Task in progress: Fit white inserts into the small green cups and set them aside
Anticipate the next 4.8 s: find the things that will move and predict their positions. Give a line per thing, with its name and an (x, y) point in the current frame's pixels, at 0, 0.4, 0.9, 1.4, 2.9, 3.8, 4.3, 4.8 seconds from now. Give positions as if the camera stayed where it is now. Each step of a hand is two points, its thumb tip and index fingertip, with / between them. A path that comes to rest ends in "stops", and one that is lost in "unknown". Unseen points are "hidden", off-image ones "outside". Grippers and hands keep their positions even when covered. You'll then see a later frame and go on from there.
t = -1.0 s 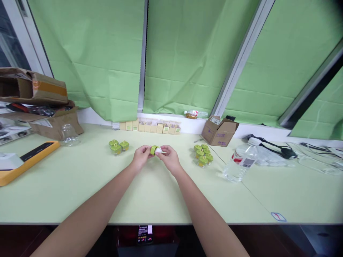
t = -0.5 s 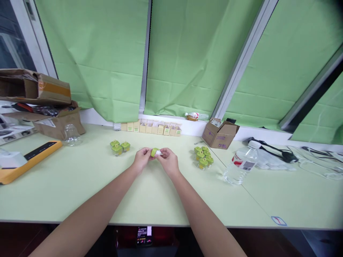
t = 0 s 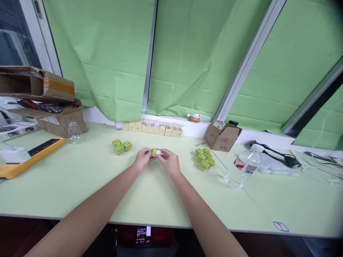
right hand: (157, 155)/(158, 151) (158, 155)/(162, 151) (159, 152)/(164, 149) (162, 152)/(165, 151) (161, 158)/(158, 161) (160, 157)/(160, 161) (159, 153)/(163, 157) (157, 156)/(161, 162)

